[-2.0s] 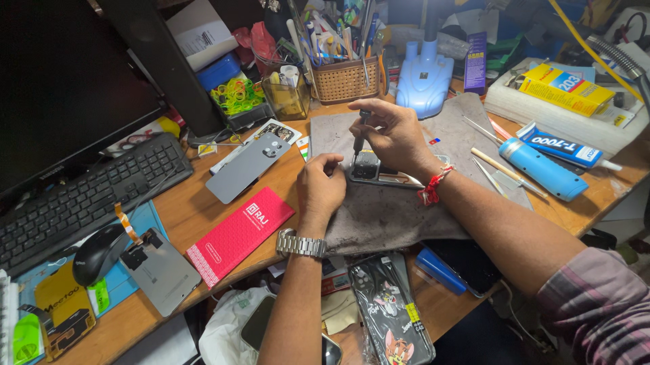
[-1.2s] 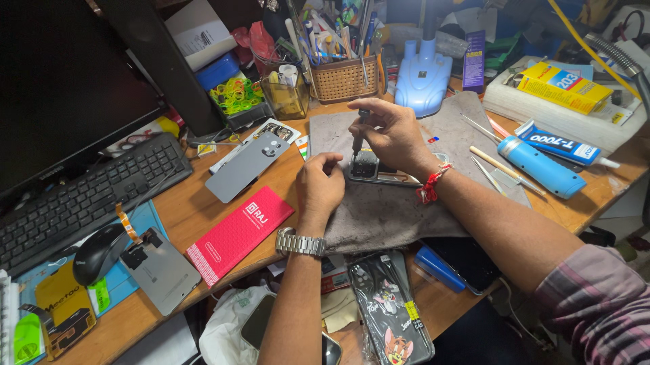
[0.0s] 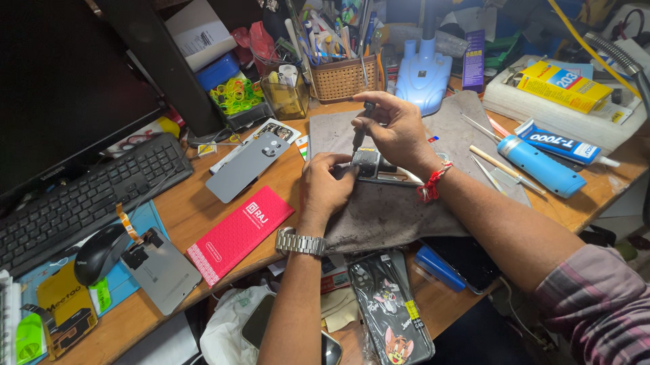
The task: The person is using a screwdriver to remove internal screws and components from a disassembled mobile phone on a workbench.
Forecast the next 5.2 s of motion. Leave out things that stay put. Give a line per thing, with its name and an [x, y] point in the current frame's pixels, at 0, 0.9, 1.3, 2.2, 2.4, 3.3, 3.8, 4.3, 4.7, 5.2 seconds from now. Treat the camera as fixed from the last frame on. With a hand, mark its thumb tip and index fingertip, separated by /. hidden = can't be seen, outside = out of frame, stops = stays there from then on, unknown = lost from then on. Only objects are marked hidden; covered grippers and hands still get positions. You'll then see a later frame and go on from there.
dark grey precision screwdriver: [361, 131] [356, 134] [354, 135] [351, 141] [353, 141] [355, 139] [354, 140] [358, 139] [354, 137] [394, 101]
left hand: [354, 167]/[351, 162] [370, 176]/[351, 164] [370, 177]/[350, 164] [370, 177]/[349, 162] [370, 178]/[348, 160] [372, 177]/[345, 166] [375, 183]/[350, 174] [372, 183]/[347, 172] [371, 184]/[343, 169] [354, 173]/[345, 158]
right hand: [357, 122]/[354, 100] [358, 130]/[346, 110] [357, 132]/[343, 113] [349, 138]/[335, 123] [350, 138]/[340, 120] [353, 132]/[337, 112] [350, 134]/[339, 111] [350, 136]/[346, 116] [351, 135]/[338, 109] [396, 84]/[402, 62]

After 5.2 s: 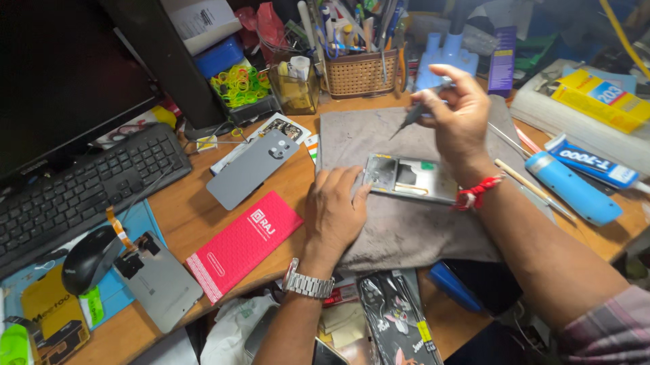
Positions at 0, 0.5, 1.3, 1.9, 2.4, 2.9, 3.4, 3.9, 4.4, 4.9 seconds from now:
dark grey precision screwdriver: [418, 109] [422, 105] [387, 110] [410, 99] [409, 135] [446, 117] [448, 120] [426, 132] [443, 114] [446, 102]
opened phone with exposed internals: [414, 180] [414, 180] [414, 180] [414, 180] [417, 177] [420, 157] [418, 167] [385, 164] [386, 155] [388, 132]
left hand: [370, 187]/[361, 170] [367, 173]/[366, 171] [357, 150]/[353, 149] [354, 154]/[353, 150] [351, 152]/[348, 150] [424, 160]/[408, 141] [417, 169]/[401, 154] [368, 156]/[371, 152] [383, 149]/[381, 148] [376, 115]/[376, 109]
right hand: [423, 91]/[432, 66] [425, 87]/[435, 64] [392, 105]/[393, 78] [404, 107]/[396, 81] [399, 160]/[407, 147] [426, 153]/[423, 152] [432, 167]/[435, 156] [404, 171]/[417, 160] [410, 144]/[406, 145] [404, 111]/[400, 114]

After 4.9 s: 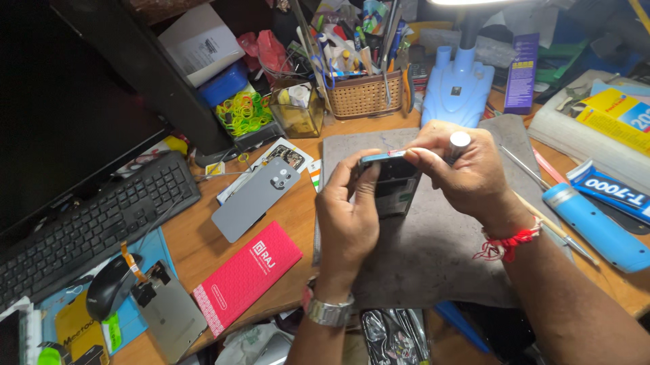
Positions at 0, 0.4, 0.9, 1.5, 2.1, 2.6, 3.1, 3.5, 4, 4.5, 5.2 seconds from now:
dark grey precision screwdriver: [457, 147] [452, 134] [420, 183] [409, 156] [459, 122] [395, 172] [384, 190] [380, 193] stops
opened phone with exposed internals: [391, 180] [410, 171] [428, 224] [427, 225] [427, 225] [427, 225] [427, 225] [427, 225] [421, 232] [422, 238] [428, 247]
left hand: [376, 166]/[378, 155] [341, 151]/[359, 153] [365, 203]/[358, 199] [359, 198]/[352, 202] [356, 201]/[350, 202] [368, 215]/[365, 215] [372, 215]/[367, 217] [370, 214]/[364, 212] [394, 233]/[373, 220] [397, 234]/[375, 216] [345, 175]/[340, 165]
right hand: [410, 156]/[406, 157] [425, 145]/[418, 142] [409, 200]/[406, 186] [417, 138]/[422, 121] [479, 102]/[496, 85] [396, 156]/[405, 135] [386, 177]/[390, 158] [381, 184]/[385, 167] [378, 187]/[367, 172] [382, 188]/[367, 174] [372, 187]/[364, 168]

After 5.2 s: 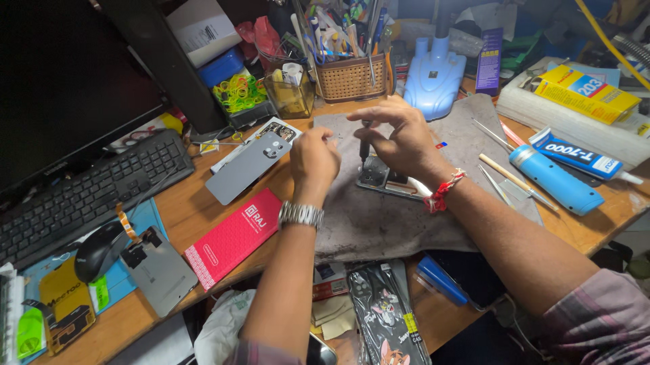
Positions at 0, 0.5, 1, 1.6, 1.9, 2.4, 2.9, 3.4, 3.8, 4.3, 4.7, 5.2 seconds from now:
dark grey precision screwdriver: [365, 144] [363, 143] [364, 144] [364, 145] [378, 126] [374, 130] [369, 139] [369, 141] [372, 149] [371, 149] [373, 150] [376, 144]
left hand: [334, 141]/[330, 133] [342, 138]/[337, 142] [341, 138]/[336, 142] [336, 151]/[331, 152] [361, 162]/[352, 167] [367, 166]/[360, 169] [366, 165]/[358, 169] [363, 165]/[358, 167] [392, 190]/[370, 174] [396, 191]/[372, 174] [345, 165]/[334, 149] [345, 139]/[334, 136]
right hand: [358, 137]/[351, 117] [356, 139]/[350, 117] [356, 140]/[350, 118] [358, 139]/[349, 121] [373, 116]/[365, 97] [375, 118]/[366, 103] [366, 130]/[357, 116] [368, 133]/[358, 121] [367, 141]/[356, 130] [366, 145]/[355, 134] [369, 150]/[355, 128] [369, 141]/[359, 119]

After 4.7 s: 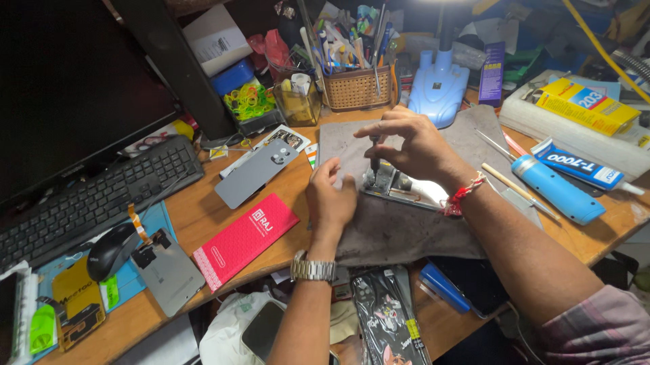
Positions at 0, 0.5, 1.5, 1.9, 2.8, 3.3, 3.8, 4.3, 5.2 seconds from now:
dark grey precision screwdriver: [376, 155] [378, 149] [376, 154] [425, 102] [375, 148] [375, 148] [377, 151] [380, 163] [383, 162]
left hand: [349, 169]/[338, 154] [349, 145]/[339, 142] [348, 144]/[345, 144] [346, 147]/[343, 151] [374, 175]/[365, 183] [372, 175]/[366, 180] [372, 175]/[368, 179] [397, 208]/[382, 194] [395, 206]/[378, 185]
right hand: [372, 155]/[359, 133] [372, 146]/[363, 125] [370, 148]/[358, 131] [429, 83]/[426, 67] [375, 137]/[366, 125] [376, 137]/[367, 128] [377, 140]/[372, 128] [375, 157]/[368, 150] [383, 164]/[362, 146]

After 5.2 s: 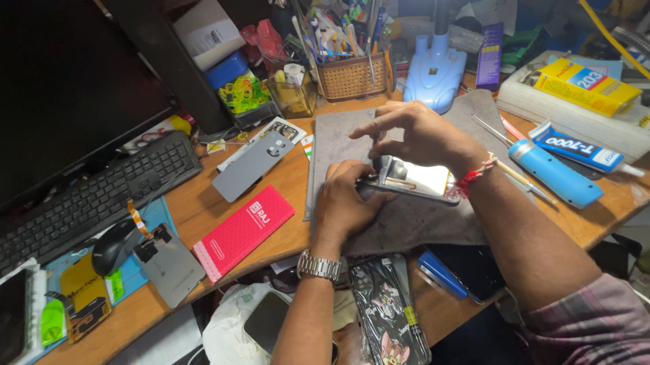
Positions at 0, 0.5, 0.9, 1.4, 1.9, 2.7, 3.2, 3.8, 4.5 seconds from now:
dark grey precision screwdriver: [376, 152] [377, 153] [376, 155] [374, 150] [374, 152] [365, 138] [365, 151] [363, 154] [367, 148]
left hand: [389, 197]/[372, 176] [340, 137]/[341, 131] [344, 134]/[343, 135] [336, 141]/[334, 149] [353, 164]/[353, 163] [360, 166]/[353, 168] [382, 190]/[363, 178] [382, 192]/[363, 180] [340, 158]/[327, 148]
right hand: [375, 155]/[353, 137] [372, 154]/[353, 133] [370, 156]/[351, 139] [366, 148]/[348, 133] [373, 148]/[352, 132] [367, 128]/[357, 115] [362, 143]/[352, 127] [362, 148]/[347, 137] [359, 145]/[349, 126]

